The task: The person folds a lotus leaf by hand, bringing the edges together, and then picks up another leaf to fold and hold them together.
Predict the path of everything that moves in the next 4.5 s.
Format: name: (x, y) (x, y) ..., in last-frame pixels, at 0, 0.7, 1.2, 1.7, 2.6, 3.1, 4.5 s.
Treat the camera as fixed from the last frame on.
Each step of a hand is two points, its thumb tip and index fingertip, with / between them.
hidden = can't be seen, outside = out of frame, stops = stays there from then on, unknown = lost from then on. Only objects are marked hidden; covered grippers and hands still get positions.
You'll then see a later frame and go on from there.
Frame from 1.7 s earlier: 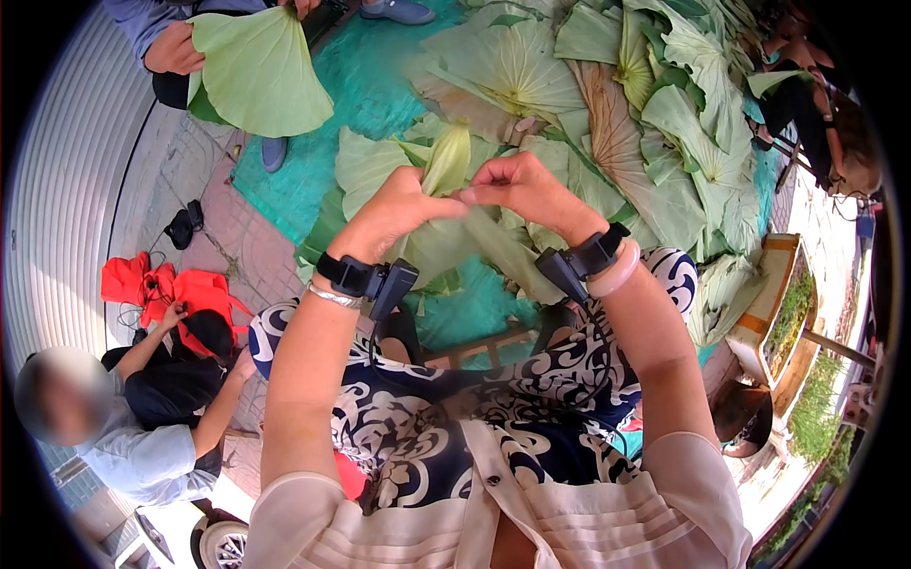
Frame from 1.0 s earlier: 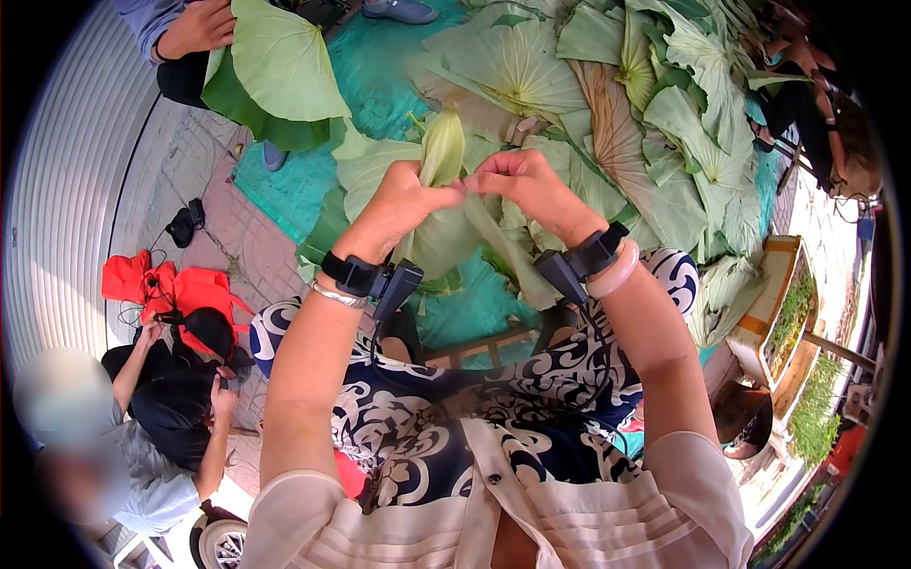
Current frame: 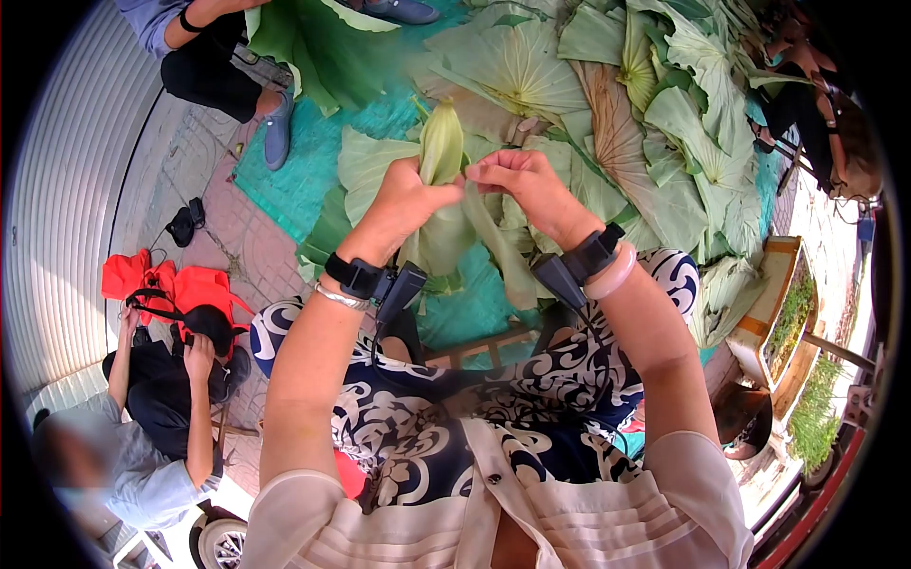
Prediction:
right hand: (473, 169)/(470, 175) (467, 183)/(471, 185) (468, 181)/(469, 184) (470, 174)/(470, 177) (476, 163)/(475, 171) (475, 163)/(475, 171) (466, 190)/(468, 191)

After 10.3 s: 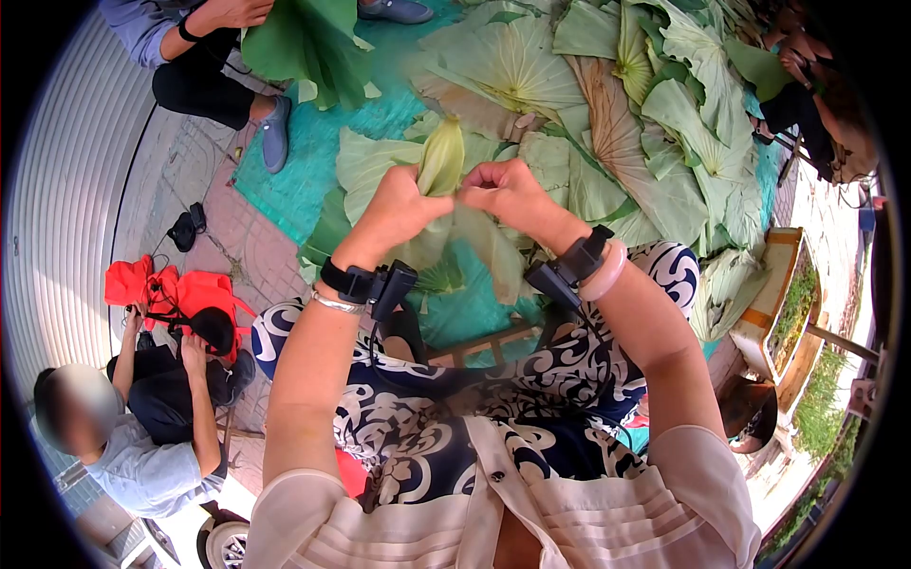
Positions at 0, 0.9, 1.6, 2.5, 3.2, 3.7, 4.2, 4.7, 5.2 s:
folded pale green lotus leaf: (438, 178) (429, 171) (430, 174) (429, 172) (423, 167) (419, 165) (417, 165) (431, 171) (429, 170)
torn lotus leaf piece: (492, 249) (491, 245) (492, 245) (494, 243) (494, 240) (494, 237) (491, 240) (502, 233) (501, 232)
left hand: (450, 200)/(446, 189) (451, 189)/(450, 184) (447, 191)/(444, 187) (448, 190)/(448, 185) (447, 184)/(448, 179) (446, 180)/(446, 176) (445, 180)/(442, 173) (459, 193)/(449, 183) (454, 192)/(446, 180)
right hand: (463, 197)/(464, 198) (461, 188)/(461, 186) (462, 194)/(464, 193) (462, 192)/(461, 188) (463, 180)/(458, 182) (465, 175)/(458, 179) (457, 187)/(460, 186) (463, 180)/(461, 181) (465, 176)/(462, 180)

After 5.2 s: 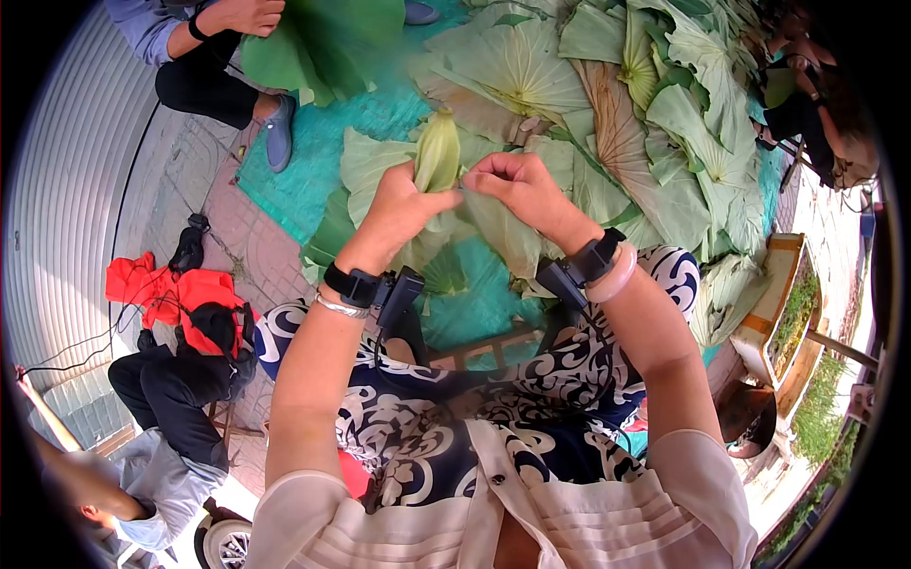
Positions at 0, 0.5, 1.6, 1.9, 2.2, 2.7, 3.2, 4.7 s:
folded pale green lotus leaf: (436, 174) (437, 176) (442, 179) (442, 180) (445, 185) (443, 183) (423, 179) (376, 185)
torn lotus leaf piece: (507, 236) (503, 241) (506, 240) (507, 240) (509, 236) (511, 232) (512, 218) (515, 153)
left hand: (460, 196)/(453, 183) (456, 194)/(451, 185) (459, 200)/(452, 190) (455, 201)/(449, 189) (456, 209)/(452, 197) (455, 204)/(447, 196) (443, 195)/(439, 187) (359, 137)/(369, 132)
right hand: (471, 180)/(468, 183) (466, 187)/(467, 189) (466, 192)/(475, 189) (470, 200)/(478, 192) (473, 195)/(479, 189) (476, 188)/(484, 182) (488, 172)/(496, 167) (564, 121)/(557, 110)

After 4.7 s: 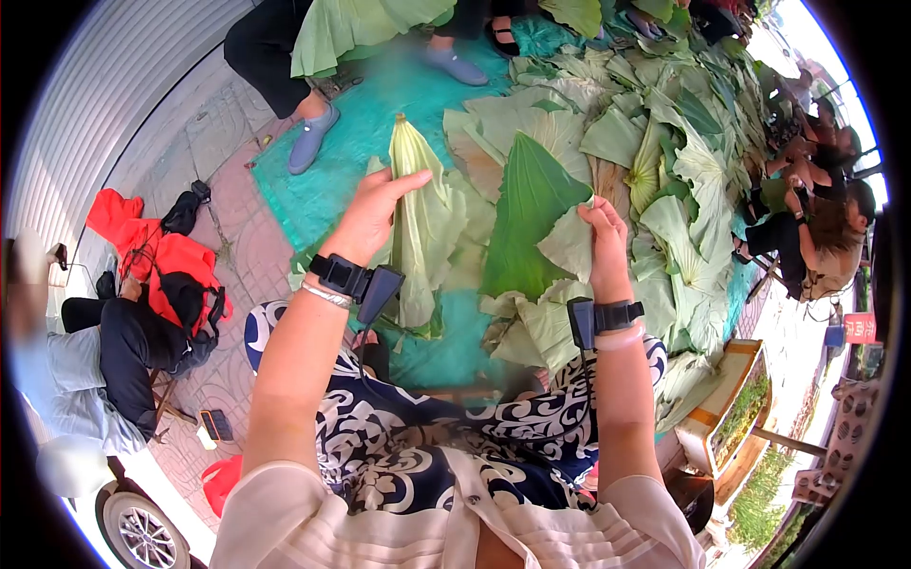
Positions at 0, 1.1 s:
folded pale green lotus leaf: (423, 216) (460, 224)
left hand: (425, 170)/(430, 169) (446, 180)/(456, 177)
right hand: (584, 209)/(581, 199) (487, 274)/(493, 244)

